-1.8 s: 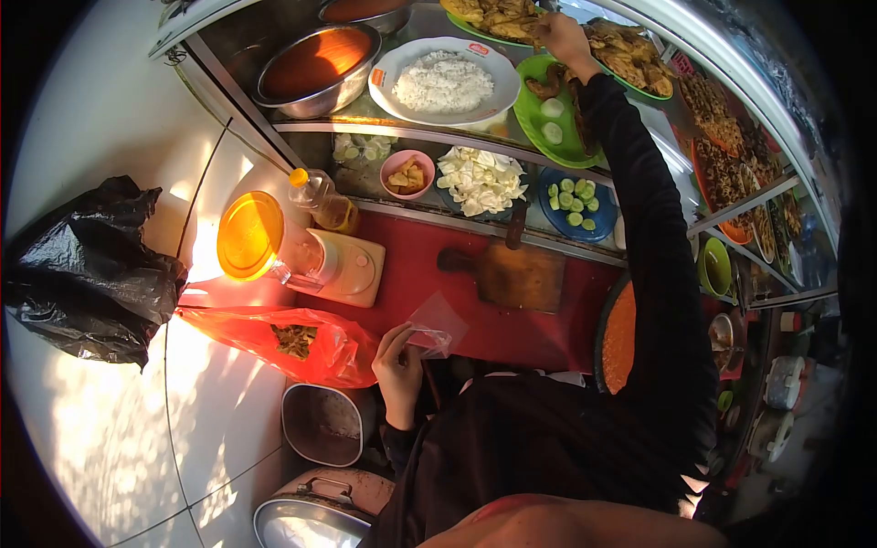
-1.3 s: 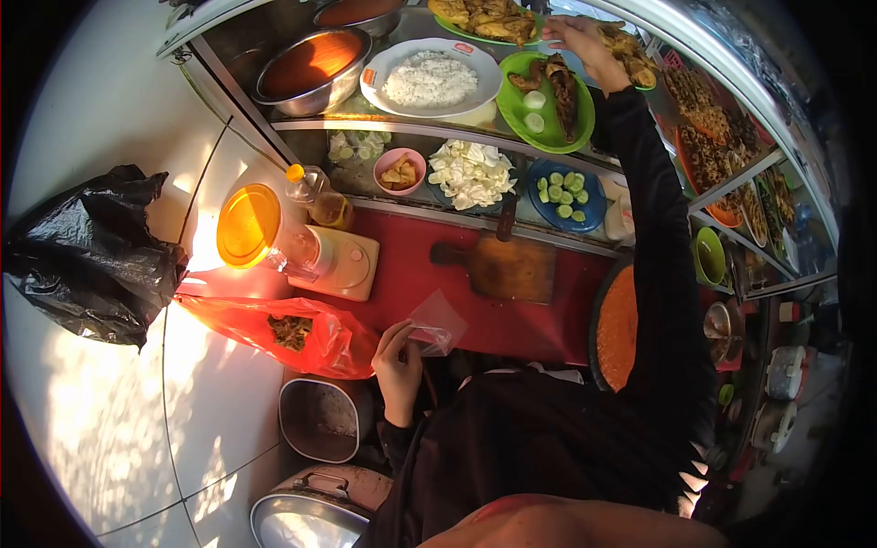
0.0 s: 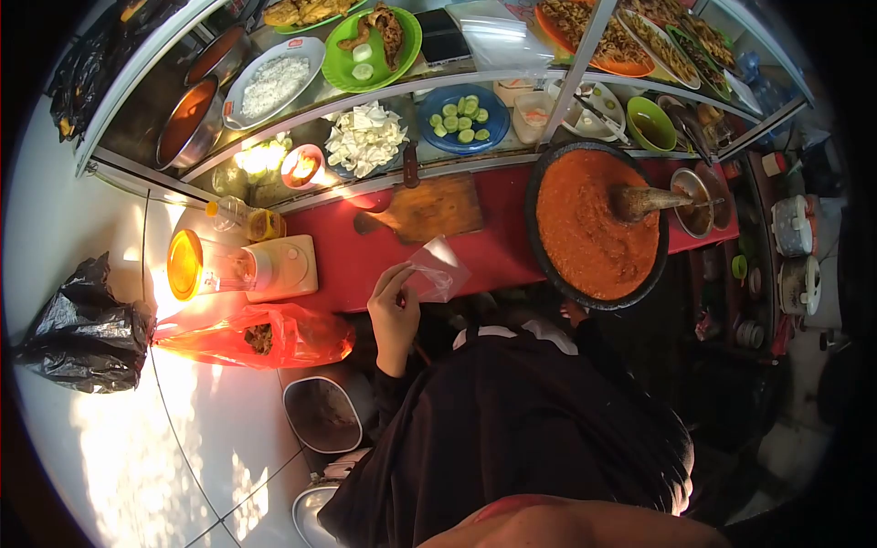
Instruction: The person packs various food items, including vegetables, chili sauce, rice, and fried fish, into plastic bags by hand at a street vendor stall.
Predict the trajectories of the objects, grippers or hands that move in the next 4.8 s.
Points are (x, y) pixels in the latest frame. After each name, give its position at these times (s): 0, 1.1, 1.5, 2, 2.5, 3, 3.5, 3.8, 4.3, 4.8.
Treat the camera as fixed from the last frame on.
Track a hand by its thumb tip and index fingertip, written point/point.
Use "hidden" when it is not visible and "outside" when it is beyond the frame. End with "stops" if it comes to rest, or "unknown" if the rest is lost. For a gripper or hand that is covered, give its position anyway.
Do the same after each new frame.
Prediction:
small clear plastic bag: (436, 270) (386, 290) (364, 304) (378, 287) (404, 278) (393, 282) (402, 283) (395, 278) (393, 288) (395, 292)
handful of cucumber slices: hidden hidden hidden hidden (394, 200) (411, 280) (402, 283) (392, 282) (390, 291) (392, 295)
left hand: (405, 286)/(412, 267) (361, 313)/(364, 294) (344, 333)/(340, 314) (358, 314)/(354, 295) (391, 298)/(387, 279) (403, 291)/(393, 270) (403, 290)/(392, 266) (390, 294)/(378, 272) (391, 300)/(375, 280) (393, 304)/(378, 285)
right hand: (564, 300)/(561, 300) (454, 176)/(462, 173) (473, 124)/(467, 101) (470, 125)/(468, 106) (406, 205)/(385, 196) (419, 294)/(409, 280) (408, 278)/(407, 272) (372, 176)/(370, 172) (372, 154)/(360, 153) (371, 148)/(360, 146)

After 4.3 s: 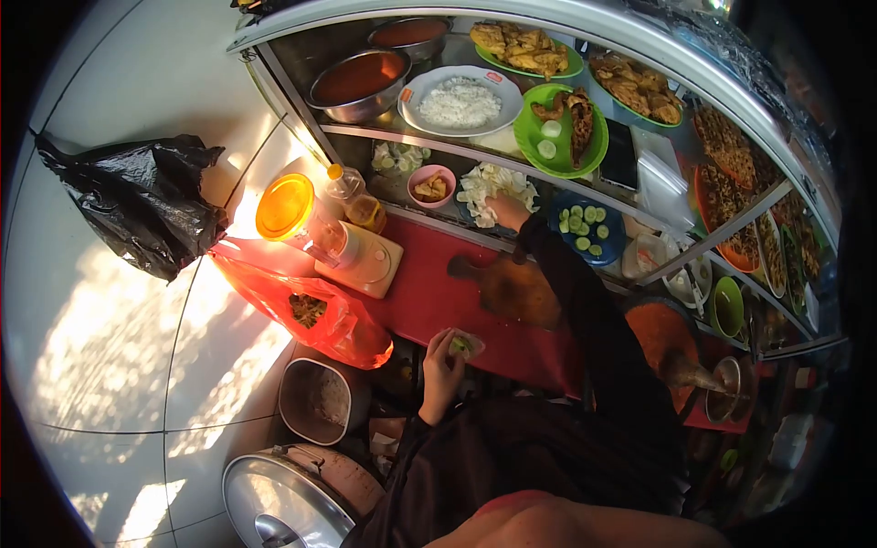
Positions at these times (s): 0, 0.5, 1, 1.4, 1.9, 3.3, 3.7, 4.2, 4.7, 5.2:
small clear plastic bag: (465, 345) (464, 350) (439, 361) (449, 353) (496, 335) (536, 338) (569, 361) (585, 367) (596, 362) (601, 369)
handful of cucumber slices: (460, 347) (460, 351) (435, 362) (448, 357) hidden hidden hidden hidden hidden hidden
handful of white cabbage pieces: hidden hidden hidden (507, 201) (510, 331) hidden hidden (571, 392) (589, 387) (595, 388)
left hand: (456, 354)/(453, 330) (456, 358)/(453, 336) (433, 370)/(425, 350) (439, 360)/(433, 338) (485, 326)/(484, 304) (539, 337)/(543, 326) (574, 357)/(585, 337) (582, 351)/(594, 344) (587, 347)/(603, 316) (592, 358)/(610, 329)
right hand: (498, 213)/(488, 205) (502, 208)/(493, 201) (490, 201)/(491, 196) (504, 195)/(511, 195) (510, 335)/(506, 323) (549, 362)/(558, 347) (577, 381)/(589, 360) (561, 399)/(560, 381) (586, 406)/(586, 394) (589, 407)/(588, 399)

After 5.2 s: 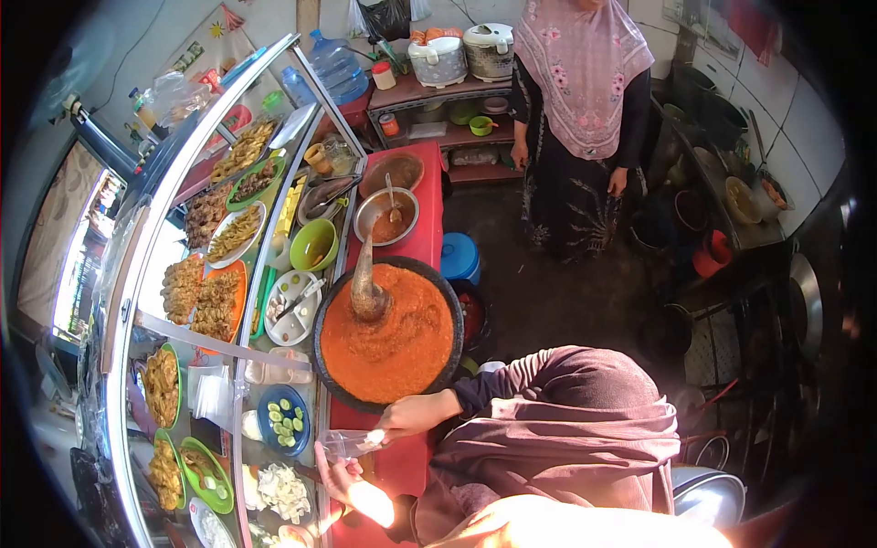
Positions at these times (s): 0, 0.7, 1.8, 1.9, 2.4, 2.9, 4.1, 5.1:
small clear plastic bag: (351, 443) (361, 448) (362, 441) (366, 439) (368, 445) (354, 479) outside outside
handful of white cabbage pieces: (373, 438) (388, 455) hidden hidden hidden hidden outside outside
left hand: (340, 460)/(316, 444) (344, 464)/(319, 447) (347, 464)/(320, 445) (352, 460)/(324, 441) (360, 459)/(336, 435) (360, 499)/(335, 488) outside outside
right hand: (387, 443)/(392, 432) (379, 440)/(381, 436) (379, 443)/(383, 446) (379, 442)/(383, 444) (383, 451)/(380, 451) (373, 456)/(349, 450) outside outside

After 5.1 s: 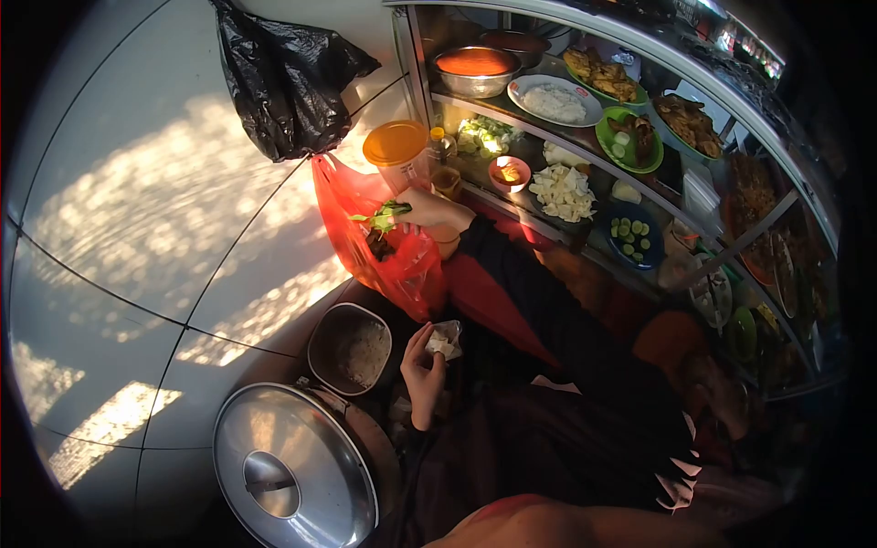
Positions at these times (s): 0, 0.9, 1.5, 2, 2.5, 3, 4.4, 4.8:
small clear plastic bag: (444, 341) (547, 278) (541, 281) (548, 286) (551, 282) (565, 283) (530, 308) (548, 298)
handful of white cabbage pieces: (443, 347) (547, 291) (541, 292) (547, 295) (550, 291) (563, 290) (530, 317) (548, 309)
bunch of green basil leaves: (381, 219) (597, 259) (599, 278) (596, 278) (606, 276) (615, 275) (595, 279) (601, 282)
left hand: (438, 353)/(432, 325) (536, 275)/(538, 261) (529, 286)/(535, 266) (533, 290)/(541, 268) (537, 286)/(545, 265) (552, 287)/(559, 265) (518, 316)/(519, 290) (536, 304)/(541, 281)
right hand: (389, 221)/(395, 222) (586, 269)/(585, 266) (600, 290)/(612, 275) (596, 278)/(606, 273) (615, 270)/(615, 272) (568, 378)/(564, 376) (581, 291)/(579, 272) (591, 284)/(594, 281)

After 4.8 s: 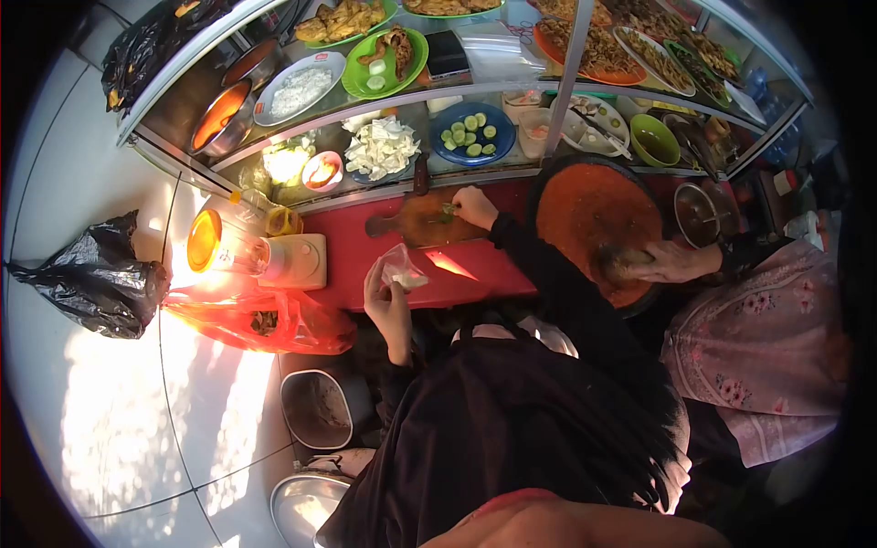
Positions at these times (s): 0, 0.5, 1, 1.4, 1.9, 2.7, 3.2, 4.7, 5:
small clear plastic bag: (401, 269) (441, 251) (455, 258) (459, 267) (447, 272) (458, 262) (455, 261) hidden hidden
bunch of green basil leaves: (447, 211) (425, 232) (460, 250) (460, 262) (453, 264) (479, 251) (481, 253) hidden hidden
left hand: (394, 283)/(383, 260) (431, 257)/(428, 234) (448, 258)/(444, 233) (444, 276)/(436, 251) (434, 284)/(423, 263) (442, 265)/(440, 246) (436, 269)/(431, 247) (353, 357)/(349, 344) (351, 335)/(349, 323)
right hand: (455, 211)/(457, 205) (432, 238)/(431, 234) (461, 261)/(452, 255) (446, 223)/(441, 225) (443, 222)/(447, 217) (537, 319)/(538, 320) (536, 315)/(539, 315) unknown

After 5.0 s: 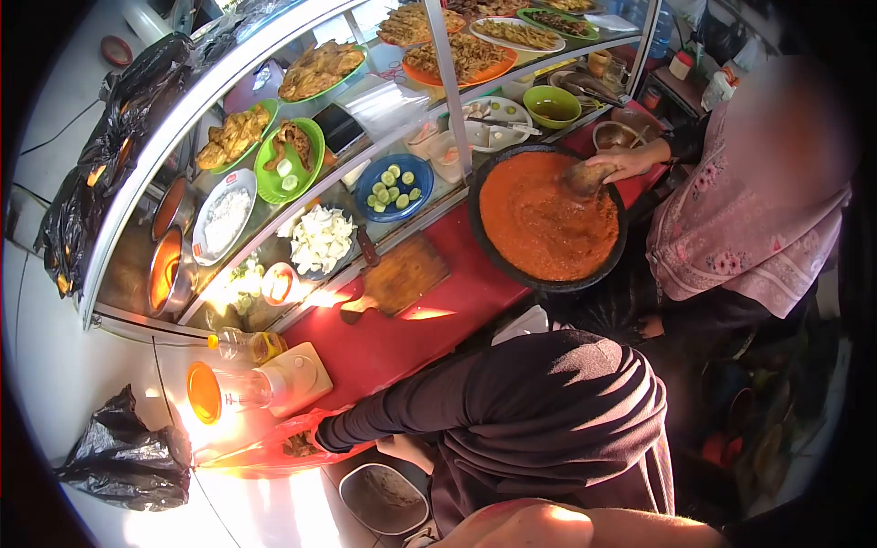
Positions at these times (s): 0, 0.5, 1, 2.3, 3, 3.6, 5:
small clear plastic bag: hidden hidden hidden (428, 308) (406, 305) (426, 289) (322, 285)
left hand: (378, 417)/(371, 408) (376, 404)/(370, 396) (372, 391)/(368, 383) (435, 308)/(432, 286) (408, 316)/(403, 300) (422, 288)/(418, 279) (310, 291)/(299, 285)
right hand: (441, 263)/(428, 251) (311, 447)/(302, 442) (284, 445)/(288, 443) (459, 316)/(451, 316) (434, 310)/(428, 299) (440, 299)/(447, 291) (466, 244)/(469, 258)

